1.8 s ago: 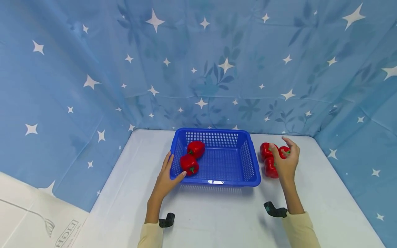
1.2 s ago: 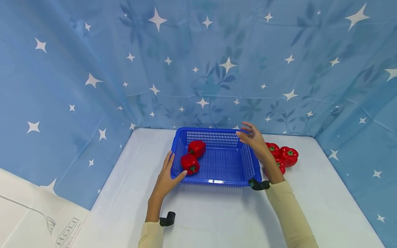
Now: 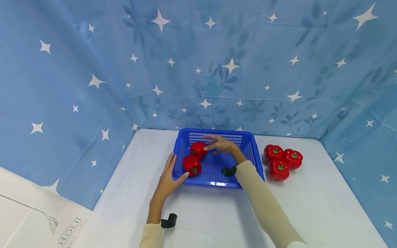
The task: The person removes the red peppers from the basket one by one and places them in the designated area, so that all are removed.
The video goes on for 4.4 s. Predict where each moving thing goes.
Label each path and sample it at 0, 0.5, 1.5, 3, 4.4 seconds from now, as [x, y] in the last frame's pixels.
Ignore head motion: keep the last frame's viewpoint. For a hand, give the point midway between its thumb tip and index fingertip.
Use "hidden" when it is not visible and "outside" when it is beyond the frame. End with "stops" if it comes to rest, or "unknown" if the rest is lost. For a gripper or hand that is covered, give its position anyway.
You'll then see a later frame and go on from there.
red bell pepper: [199, 150] [199, 150] [199, 149] [203, 145] [224, 131]
right hand: [207, 143] [202, 146] [199, 147] [204, 141] [228, 129]

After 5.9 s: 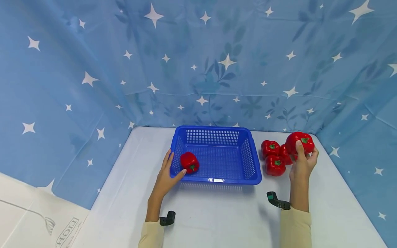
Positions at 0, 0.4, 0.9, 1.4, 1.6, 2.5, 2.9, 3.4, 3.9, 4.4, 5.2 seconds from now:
red bell pepper: [300, 144] [307, 160] [300, 171] [298, 171] stops
right hand: [307, 142] [313, 158] [308, 168] [306, 168] [304, 168] [305, 169] [306, 169] [312, 167] [314, 151] [288, 133] [230, 132]

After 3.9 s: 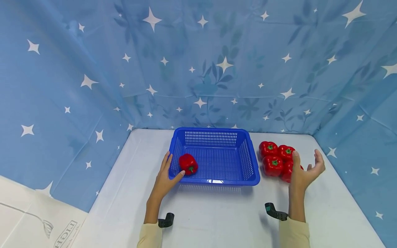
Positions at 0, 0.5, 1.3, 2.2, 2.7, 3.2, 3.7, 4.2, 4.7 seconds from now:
red bell pepper: [189, 164] [189, 164] [189, 164] [189, 164] [189, 164] [188, 164] [189, 164] [192, 161] [193, 157]
right hand: [311, 152] [285, 134] [229, 133] [200, 152] [192, 155] [189, 158] [189, 161] [193, 156] [193, 152]

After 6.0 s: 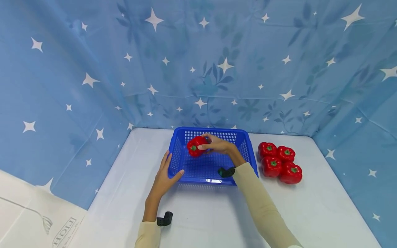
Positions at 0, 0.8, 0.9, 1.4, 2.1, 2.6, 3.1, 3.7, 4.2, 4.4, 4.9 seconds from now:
red bell pepper: [197, 147] [209, 140] [210, 138] [219, 138] [234, 143] [249, 154] [267, 161] [278, 179] [277, 184] stops
right hand: [202, 143] [211, 137] [214, 135] [223, 135] [238, 141] [255, 152] [273, 160] [284, 178] [284, 184] stops

